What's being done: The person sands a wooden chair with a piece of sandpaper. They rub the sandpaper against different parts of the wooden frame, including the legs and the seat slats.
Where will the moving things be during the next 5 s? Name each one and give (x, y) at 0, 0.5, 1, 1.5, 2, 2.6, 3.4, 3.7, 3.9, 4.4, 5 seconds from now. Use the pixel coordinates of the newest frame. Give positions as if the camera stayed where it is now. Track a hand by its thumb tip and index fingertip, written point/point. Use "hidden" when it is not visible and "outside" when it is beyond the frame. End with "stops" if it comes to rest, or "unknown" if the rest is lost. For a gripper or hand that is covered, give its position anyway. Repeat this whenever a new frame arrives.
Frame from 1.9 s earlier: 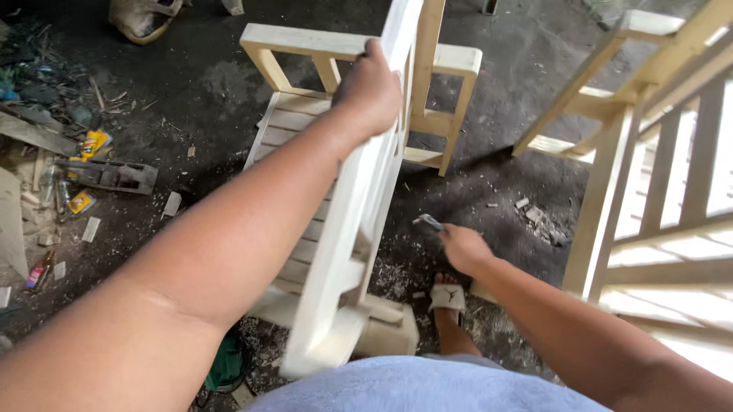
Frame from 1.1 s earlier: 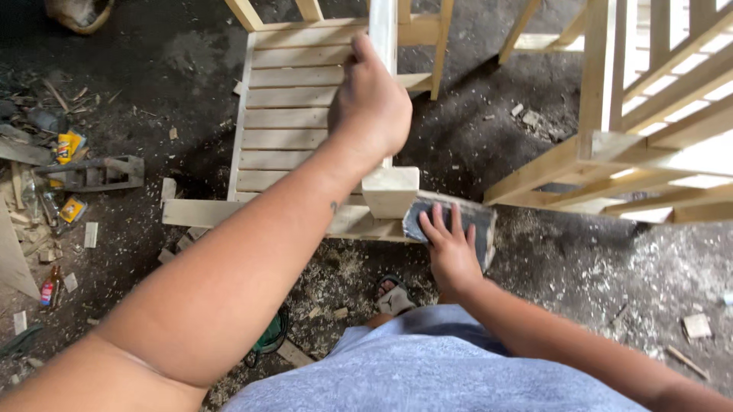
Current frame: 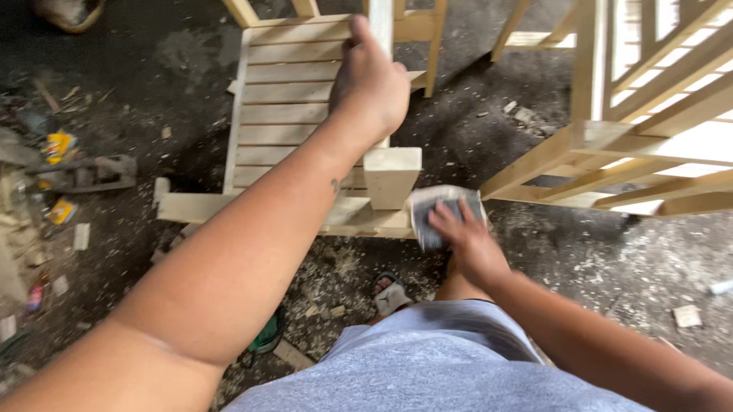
dark gray sandpaper: (447, 217) (456, 210) (453, 186) (443, 206) (444, 212) (446, 203) (559, 258) (516, 218) (497, 213) (445, 216) (448, 224)
slatted wooden armchair: (324, 120) (322, 119) (320, 118) (323, 119) (322, 117) (328, 129) (320, 133) (322, 140) (319, 140) (314, 140) (311, 142)
left hand: (394, 66)/(357, 23) (391, 69)/(357, 29) (388, 68)/(354, 25) (388, 69)/(358, 36) (390, 69)/(359, 33) (392, 67)/(356, 25) (390, 66)/(359, 31) (386, 68)/(348, 25) (383, 68)/(345, 25) (385, 69)/(341, 22) (384, 65)/(348, 29)
right hand: (458, 241)/(430, 218) (454, 207)/(453, 210) (451, 198)/(450, 195) (442, 219)/(435, 193) (440, 233)/(426, 206) (443, 229)/(422, 203) (561, 250)/(548, 253) (553, 201)/(533, 207) (505, 206)/(503, 191) (438, 237)/(410, 205) (446, 245)/(408, 221)

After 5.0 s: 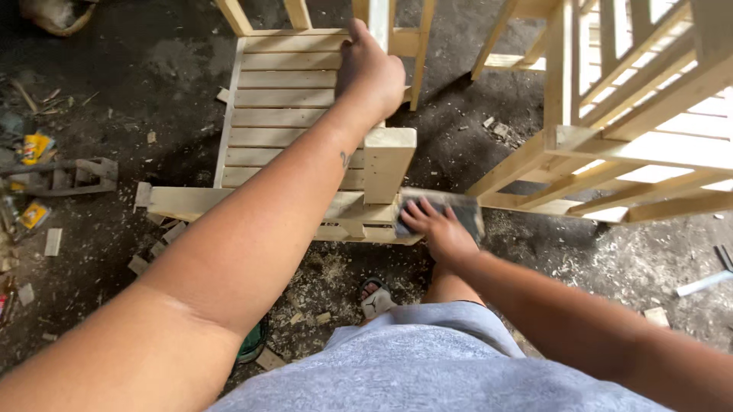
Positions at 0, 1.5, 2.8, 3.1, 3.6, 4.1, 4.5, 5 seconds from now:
dark gray sandpaper: (440, 215) (439, 207) (400, 235) (412, 196) (402, 188) (394, 184) (399, 178) (408, 177)
slatted wooden armchair: (320, 120) (324, 119) (285, 140) (282, 120) (266, 111) (272, 114) (271, 115) (272, 105)
left hand: (386, 59)/(353, 25) (392, 64)/(356, 26) (376, 209)/(380, 208) (380, 193)/(389, 186) (360, 189)/(382, 177) (357, 185)/(388, 178) (365, 172)/(398, 159) (358, 185)/(389, 177)
right hand: (438, 235)/(402, 212) (442, 226)/(400, 213) (381, 58)/(373, 32) (317, 99)/(329, 86) (307, 99)/(325, 89) (311, 100)/(330, 91) (317, 89)/(329, 75) (322, 87)/(323, 74)

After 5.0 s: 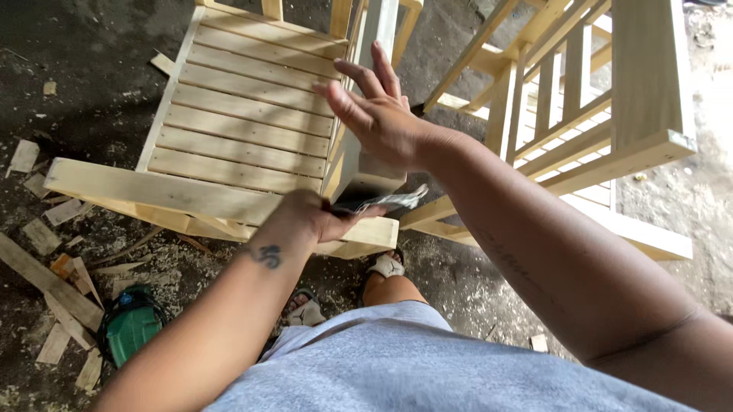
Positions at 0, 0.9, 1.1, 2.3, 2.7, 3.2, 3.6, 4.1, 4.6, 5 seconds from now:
dark gray sandpaper: (379, 203) (206, 205) (212, 195) (237, 206) (100, 189) (42, 147) (36, 156) (25, 168) (40, 148) (42, 163)
slatted wooden armchair: (276, 112) (279, 118) (278, 117) (282, 87) (230, 68) (167, 72) (160, 63) (164, 69) (164, 65) (168, 60)
left hand: (328, 202)/(359, 198) (193, 175)/(208, 181) (248, 202)/(242, 190) (242, 215)/(248, 182) (151, 184)/(133, 152) (45, 155)/(57, 146) (73, 168)/(82, 142) (60, 170)/(64, 140) (39, 161)/(42, 138) (37, 167)/(48, 191)
right hand: (333, 105)/(324, 87) (325, 117)/(325, 94) (323, 116)/(327, 95) (320, 126)/(325, 112) (309, 128)/(310, 106) (310, 102)/(338, 63) stops

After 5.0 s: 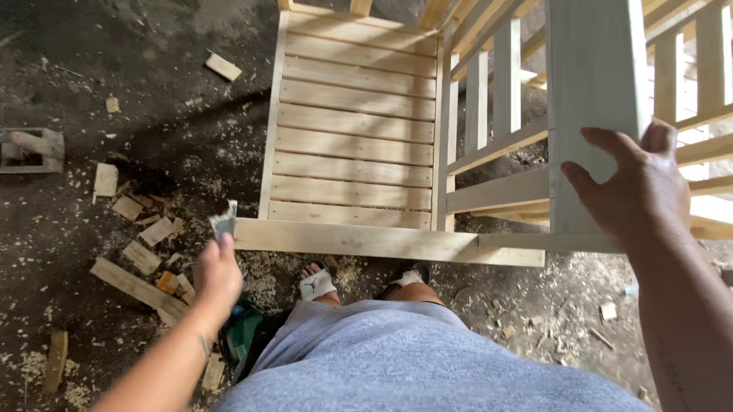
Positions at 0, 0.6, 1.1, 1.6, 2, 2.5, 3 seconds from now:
dark gray sandpaper: (226, 227) (233, 226) (229, 224) (237, 209) (243, 208) (200, 261) (265, 217)
slatted wooden armchair: (384, 128) (385, 122) (385, 125) (393, 125) (395, 122) (406, 126) (399, 131)
left hand: (226, 234)/(233, 253) (229, 201)/(238, 217) (226, 200)/(224, 209) (234, 217)/(233, 220) (240, 214)/(237, 217) (206, 228)/(210, 242) (252, 198)/(254, 196)
right hand: (560, 171)/(590, 129) (558, 171)/(587, 127) (556, 171)/(584, 134) (560, 165)/(587, 129) (562, 161)/(586, 128) (567, 161)/(590, 130) (593, 143)/(624, 105)

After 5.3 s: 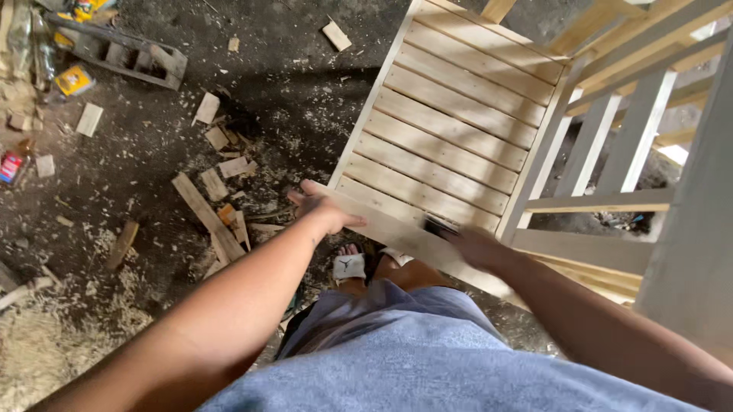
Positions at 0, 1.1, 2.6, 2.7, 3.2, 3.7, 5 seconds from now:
dark gray sandpaper: (442, 229) (372, 197) (329, 180) (322, 176) (317, 173) (421, 199) (423, 169)
slatted wooden armchair: (475, 143) (468, 120) (432, 107) (431, 105) (442, 105) (435, 129) (458, 131)
left hand: (366, 218)/(301, 180) (354, 215)/(308, 186) (368, 221)/(339, 209) (371, 219)/(351, 193) (345, 197)/(304, 175) (340, 161)/(327, 173) (342, 159)/(330, 172)
right hand: (450, 244)/(441, 236) (385, 210)/(386, 210) (327, 182)/(334, 194) (324, 177)/(329, 191) (323, 178)/(324, 173) (427, 213)/(399, 206) (410, 183)/(411, 162)

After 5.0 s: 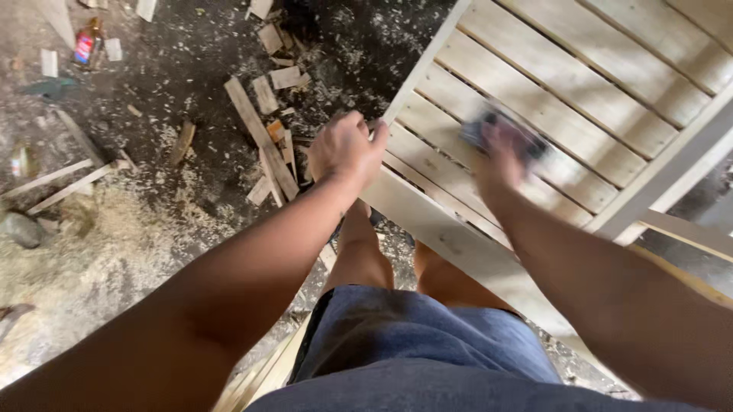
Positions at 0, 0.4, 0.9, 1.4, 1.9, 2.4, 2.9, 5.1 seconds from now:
dark gray sandpaper: (504, 137) (580, 159) (552, 86) (506, 77) (501, 52) (548, 20) (677, 84) outside
slatted wooden armchair: (578, 114) (578, 110) (580, 106) (599, 110) (612, 99) (606, 82) (606, 94) hidden
right hand: (480, 153)/(491, 124) (538, 158)/(542, 129) (530, 125)/(535, 87) (496, 104)/(485, 72) (499, 64)/(489, 26) (532, 27)/outside (624, 76)/(638, 37) outside

